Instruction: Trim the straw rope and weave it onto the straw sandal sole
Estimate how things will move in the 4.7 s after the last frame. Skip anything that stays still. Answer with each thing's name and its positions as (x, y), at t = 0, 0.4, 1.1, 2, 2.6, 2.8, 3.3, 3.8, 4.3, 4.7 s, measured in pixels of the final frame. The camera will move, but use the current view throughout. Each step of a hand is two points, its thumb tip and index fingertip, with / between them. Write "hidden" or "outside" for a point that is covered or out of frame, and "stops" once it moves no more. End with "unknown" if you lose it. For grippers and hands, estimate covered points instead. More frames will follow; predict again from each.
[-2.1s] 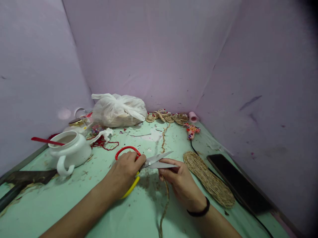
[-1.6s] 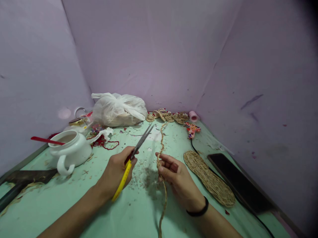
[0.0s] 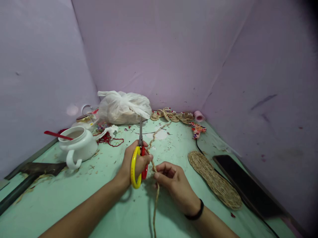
scissors with red and yellow handles: (141, 147) (144, 160) (144, 159) (144, 160) (135, 153) (139, 154) (120, 133) (127, 136) (135, 140) (131, 138)
braided straw rope: (155, 170) (168, 167) (173, 163) (174, 162) (159, 168) (148, 175) (145, 175) (147, 174) (145, 180) (146, 177)
left hand: (151, 155)/(146, 147) (137, 165)/(146, 155) (135, 165)/(145, 153) (135, 165)/(145, 155) (144, 153)/(143, 151) (147, 150)/(148, 152) (132, 139)/(128, 132) (135, 142)/(132, 138) (136, 147)/(137, 142) (133, 145)/(133, 139)
right hand: (152, 175)/(155, 174) (167, 162)/(164, 155) (173, 158)/(169, 150) (174, 157)/(171, 151) (157, 172)/(156, 167) (149, 188)/(147, 184) (145, 195)/(145, 195) (148, 190)/(142, 179) (141, 187)/(139, 195) (143, 181)/(146, 177)

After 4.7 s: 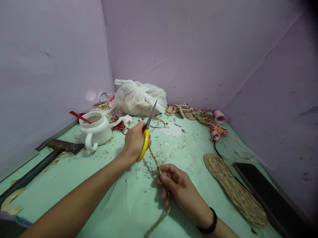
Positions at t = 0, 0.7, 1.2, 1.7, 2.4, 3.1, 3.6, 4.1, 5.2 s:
scissors with red and yellow handles: (147, 129) (148, 129) (156, 146) (158, 153) (158, 155) (148, 143) (160, 154) (160, 156) hidden
braided straw rope: (160, 171) (161, 170) (180, 158) (183, 160) (184, 162) (184, 161) (186, 166) (185, 167) (165, 171)
left hand: (148, 136)/(148, 131) (155, 131)/(151, 130) (149, 153)/(157, 149) (149, 153)/(159, 149) (146, 158)/(155, 157) (148, 148)/(152, 144) (149, 156)/(161, 149) (148, 159)/(159, 155) unknown
right hand: (158, 174)/(159, 171) (162, 174)/(157, 176) (180, 162)/(174, 156) (183, 166)/(177, 155) (182, 163)/(180, 165) (183, 164)/(180, 156) (184, 167)/(181, 157) (183, 168)/(181, 158) (171, 179)/(166, 169)

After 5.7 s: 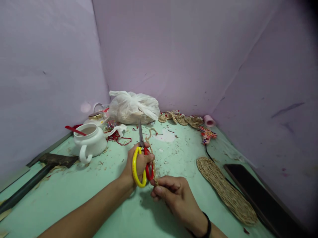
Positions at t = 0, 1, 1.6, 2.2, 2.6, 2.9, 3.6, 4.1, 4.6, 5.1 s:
scissors with red and yellow handles: (142, 148) (153, 163) (153, 165) (153, 164) (148, 155) (152, 161) (151, 162) (147, 156) (149, 156) (152, 159)
braided straw rope: (155, 181) (172, 169) (173, 171) (175, 171) (169, 164) (172, 167) (171, 169) (172, 169) (171, 163) (172, 167)
left hand: (153, 154)/(147, 146) (146, 164)/(155, 158) (145, 165)/(153, 164) (144, 164)/(152, 165) (138, 163)/(150, 158) (141, 164)/(152, 159) (142, 164)/(150, 160) (139, 163)/(148, 159) (140, 161)/(150, 155) (143, 162)/(154, 156)
right hand: (153, 188)/(152, 190) (169, 171)/(166, 164) (168, 175)/(167, 168) (173, 174)/(170, 167) (171, 165)/(165, 165) (173, 166)/(173, 171) (171, 168)/(171, 171) (172, 170)/(169, 168) (171, 163)/(167, 166) (171, 165)/(169, 168)

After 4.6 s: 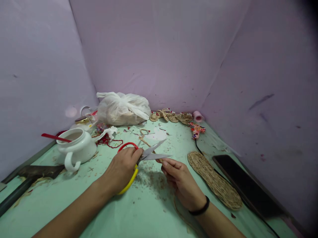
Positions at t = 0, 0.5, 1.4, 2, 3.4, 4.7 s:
scissors with red and yellow handles: (141, 157) (144, 160) (144, 159) (144, 159) (146, 162) (130, 148)
braided straw rope: (161, 162) (162, 166) (163, 166) (162, 166) (163, 165) (157, 169)
left hand: (132, 163)/(141, 156) (135, 163)/(145, 156) (137, 161)/(145, 154) (137, 161)/(145, 156) (137, 166)/(145, 158) (140, 148)/(137, 145)
right hand: (161, 162)/(158, 165) (161, 164)/(160, 167) (161, 163)/(166, 172) (161, 164)/(166, 172) (163, 165)/(168, 177) (157, 175)/(157, 168)

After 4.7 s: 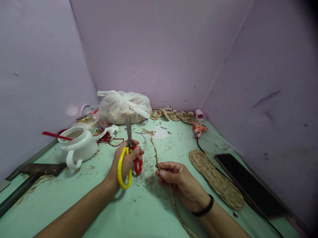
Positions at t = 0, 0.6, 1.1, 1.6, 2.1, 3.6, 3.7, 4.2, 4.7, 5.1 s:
scissors with red and yellow handles: (131, 147) (149, 164) (145, 159) (145, 158) (144, 160) (144, 157) stops
braided straw rope: (158, 168) (172, 160) (173, 158) (173, 155) (175, 153) (177, 151) stops
left hand: (141, 146)/(138, 144) (140, 166)/(150, 157) (136, 165)/(144, 156) (136, 163)/(145, 153) (135, 164)/(145, 155) (134, 160)/(145, 149) stops
right hand: (158, 173)/(158, 167) (169, 162)/(171, 155) (170, 161)/(170, 153) (172, 159)/(172, 152) (173, 157)/(176, 151) (178, 153)/(181, 143) (179, 152)/(182, 142) (179, 153)/(182, 145) (176, 154)/(181, 148) (178, 154)/(182, 149)

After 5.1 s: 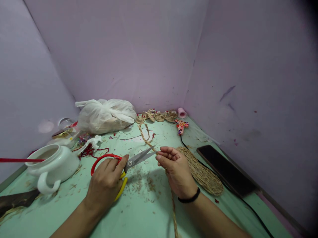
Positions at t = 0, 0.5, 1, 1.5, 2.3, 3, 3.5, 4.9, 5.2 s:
scissors with red and yellow handles: (127, 165) (127, 165) (127, 165) (127, 165) (128, 168) (109, 157) (105, 155) (107, 152) (105, 154)
braided straw rope: (157, 153) (159, 152) (159, 151) (160, 152) (159, 151) (140, 171) (133, 181) (136, 172) (142, 167)
left hand: (118, 170)/(128, 157) (118, 171)/(128, 157) (118, 170)/(128, 156) (118, 171)/(128, 156) (122, 171)/(129, 159) (118, 152)/(117, 148) (117, 156)/(113, 149) (121, 154)/(117, 150) (113, 160)/(115, 151)
right hand: (157, 156)/(162, 150) (159, 153)/(165, 148) (159, 153)/(165, 148) (160, 153)/(165, 148) (158, 154)/(164, 148) (141, 176)/(145, 167) (134, 189)/(136, 179) (130, 180)/(131, 179) (139, 171)/(141, 168)

